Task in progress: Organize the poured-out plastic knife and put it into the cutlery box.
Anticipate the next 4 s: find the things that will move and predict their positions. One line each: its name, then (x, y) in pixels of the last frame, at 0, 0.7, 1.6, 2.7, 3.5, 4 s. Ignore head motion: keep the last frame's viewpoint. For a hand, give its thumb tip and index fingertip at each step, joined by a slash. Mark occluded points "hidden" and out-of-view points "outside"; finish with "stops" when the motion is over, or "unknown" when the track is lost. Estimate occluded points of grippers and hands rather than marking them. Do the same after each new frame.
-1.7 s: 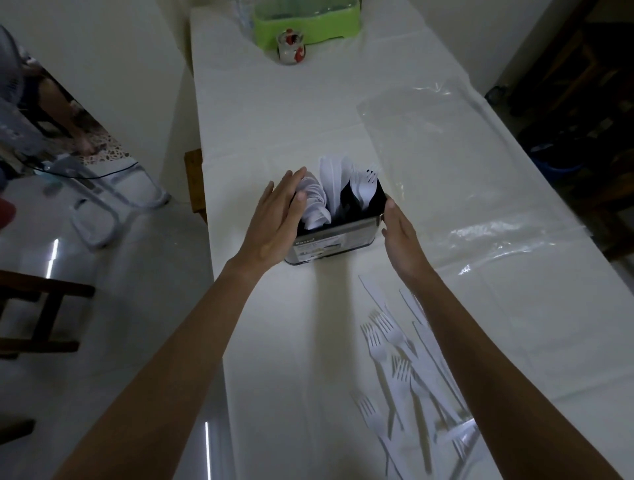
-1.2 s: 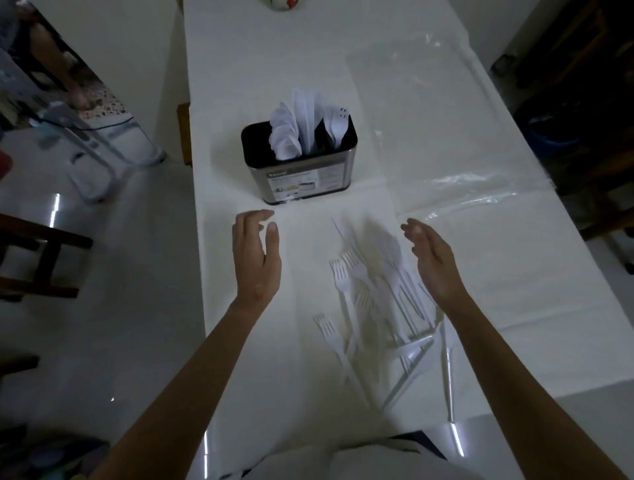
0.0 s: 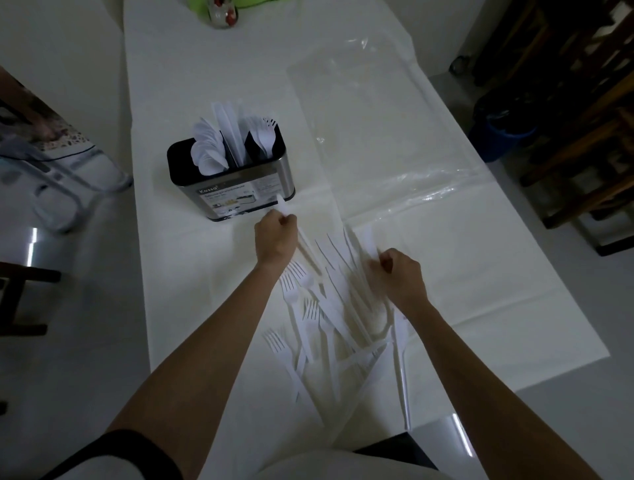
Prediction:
bunch of white plastic knives: (347, 267) (361, 269) (408, 268) (412, 319) (388, 283) (354, 299)
left hand: (288, 218)/(288, 232) (319, 270)/(321, 279) (343, 285)/(331, 289) (341, 256)/(327, 262) (300, 219)/(297, 249) (331, 222)/(338, 206)
right hand: (375, 260)/(380, 269) (370, 258)/(376, 260) (410, 271)/(413, 279) (413, 330)/(429, 346) (368, 275)/(368, 294) (335, 288)/(319, 305)

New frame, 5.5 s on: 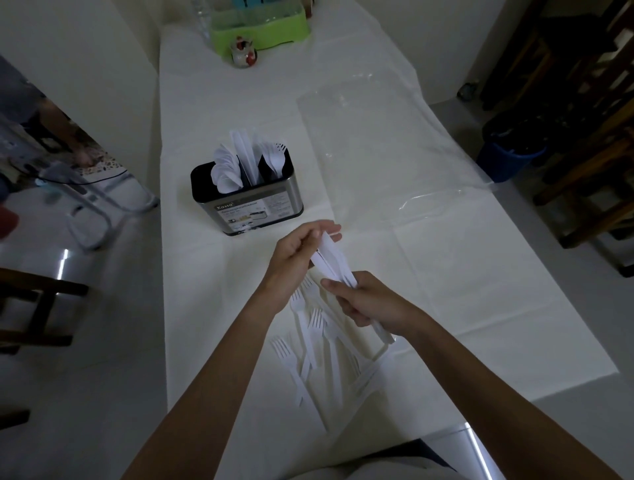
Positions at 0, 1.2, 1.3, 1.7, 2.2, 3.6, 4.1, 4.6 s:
bunch of white plastic knives: (349, 283) (289, 117) (282, 120) (264, 135) (252, 157) (245, 156) stops
left hand: (317, 231)/(336, 226) (195, 185)/(192, 175) (196, 186)/(193, 175) (197, 188)/(194, 177) (197, 188)/(196, 175) (256, 276)/(261, 271) (341, 301)/(321, 296) (346, 302)/(320, 291)
right hand: (322, 282)/(344, 296) (276, 105)/(272, 129) (268, 112)/(264, 134) (241, 136)/(243, 158) (241, 163)/(252, 148) (343, 275)/(339, 273) (392, 342)/(389, 336) (372, 351)/(368, 341)

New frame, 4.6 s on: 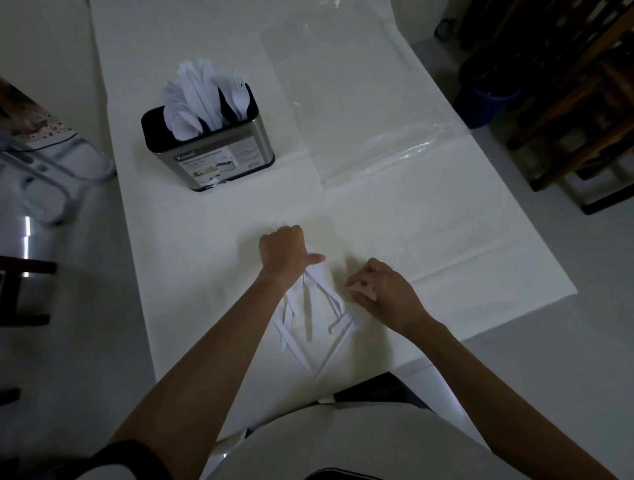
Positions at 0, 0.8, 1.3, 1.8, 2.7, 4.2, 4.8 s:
white plastic knife: (322, 282) (299, 238) (263, 249) (271, 243) (314, 204) (218, 111) hidden
white plastic knife: (337, 344) (337, 344) (338, 301) (345, 248) (301, 197) (197, 104) hidden
left hand: (325, 250)/(299, 242) (285, 194)/(276, 197) (236, 207)/(241, 207) (256, 218)/(258, 213) (193, 188)/(197, 182) (156, 147)/(160, 136) (153, 146)/(166, 146)
right hand: (353, 295)/(349, 286) (369, 292)/(365, 279) (356, 285)/(354, 278) (331, 210)/(334, 223) (290, 166)/(282, 177) (213, 122)/(221, 123) (325, 203)/(329, 191)

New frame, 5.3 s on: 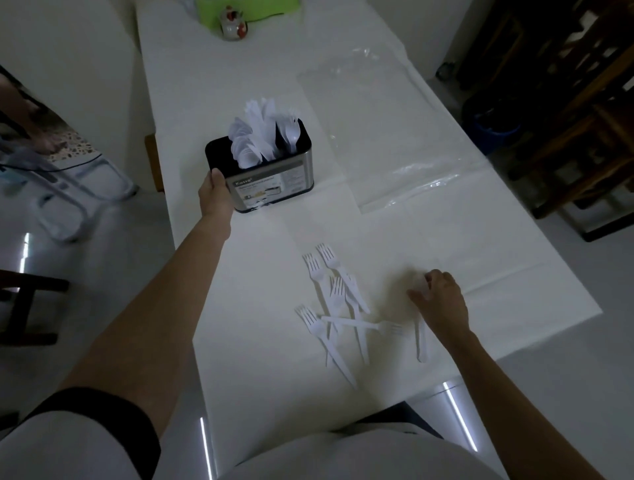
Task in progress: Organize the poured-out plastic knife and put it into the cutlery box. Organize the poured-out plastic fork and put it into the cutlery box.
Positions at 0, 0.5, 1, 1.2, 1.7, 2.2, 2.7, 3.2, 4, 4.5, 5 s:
white plastic spoon: (421, 322) (374, 226) (233, 61) (209, 67) (200, 93) (217, 128) (217, 129) hidden hidden hidden hidden
bunch of white plastic forks: (339, 309) (339, 309) (339, 309) (339, 309) (339, 309) (339, 309) (339, 309) (339, 309) (337, 303) (344, 321) (343, 327)
left hand: (216, 173)/(233, 180) (221, 173)/(232, 181) (221, 171)/(228, 170) (221, 171)/(224, 165) (219, 170)/(224, 164) (216, 168)/(220, 162) (217, 168)/(224, 166) (239, 213)/(245, 213) (315, 269)/(311, 282) (310, 324)/(306, 349) (305, 322)/(302, 339)
right hand: (411, 290)/(423, 287) (371, 199)/(371, 203) (262, 42)/(263, 41) (236, 54)/(233, 55) (222, 70)/(216, 79) (244, 122)/(231, 133) (233, 126)/(242, 138) (301, 165)/(294, 166) (343, 261)/(350, 270) (376, 302)/(379, 304) (368, 332)/(370, 348)

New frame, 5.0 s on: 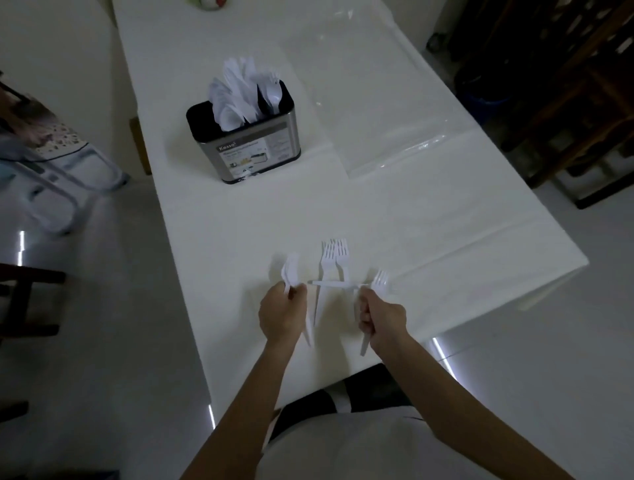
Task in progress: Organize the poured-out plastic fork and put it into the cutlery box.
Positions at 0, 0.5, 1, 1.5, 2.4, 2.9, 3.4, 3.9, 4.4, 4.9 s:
bunch of white plastic forks: (335, 289) (341, 272) (330, 267) (321, 265) (325, 263) (327, 255) (337, 257) (342, 249) (341, 241) (349, 241)
left hand: (297, 284)/(294, 300) (329, 268)/(313, 275) (296, 264)/(292, 265) (269, 239)/(291, 247) (305, 226)/(324, 219) (294, 206)/(300, 197) (326, 216)/(325, 210) (340, 219)/(331, 217) (338, 210)/(335, 207) (349, 205)/(346, 200)
right hand: (360, 291)/(361, 305) (382, 261)/(366, 272) (339, 269)/(351, 277) (345, 265)/(355, 283) (329, 254)/(308, 267) (325, 249)/(326, 271) (320, 252)/(333, 271) (324, 268)/(333, 268) (325, 253)/(319, 255) (334, 245)/(340, 255)

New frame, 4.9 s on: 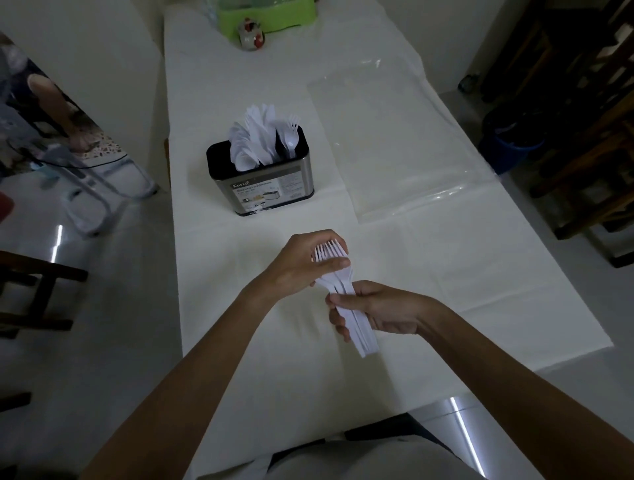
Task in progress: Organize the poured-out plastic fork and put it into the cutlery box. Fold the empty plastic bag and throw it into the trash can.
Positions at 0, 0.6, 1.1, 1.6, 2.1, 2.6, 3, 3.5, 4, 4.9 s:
bunch of white plastic forks: (346, 295) (349, 235) (332, 100) (307, 137) (288, 133) stops
left hand: (348, 260)/(346, 254) (303, 211)/(306, 208) (202, 167)/(210, 168) (210, 164)/(218, 161) (210, 165)/(216, 163) (211, 165)/(220, 165) (211, 165)/(219, 164) (206, 167)/(219, 165) (297, 231)/(292, 225) (357, 175)/(341, 169)
right hand: (328, 299)/(333, 311) (332, 236)/(337, 243) (321, 98)/(315, 99) (290, 145)/(294, 148) (294, 135)/(293, 113) (288, 143)/(298, 113) (291, 151)/(313, 124) (290, 156)/(306, 142) (402, 207)/(407, 185) (468, 145)/(466, 130)

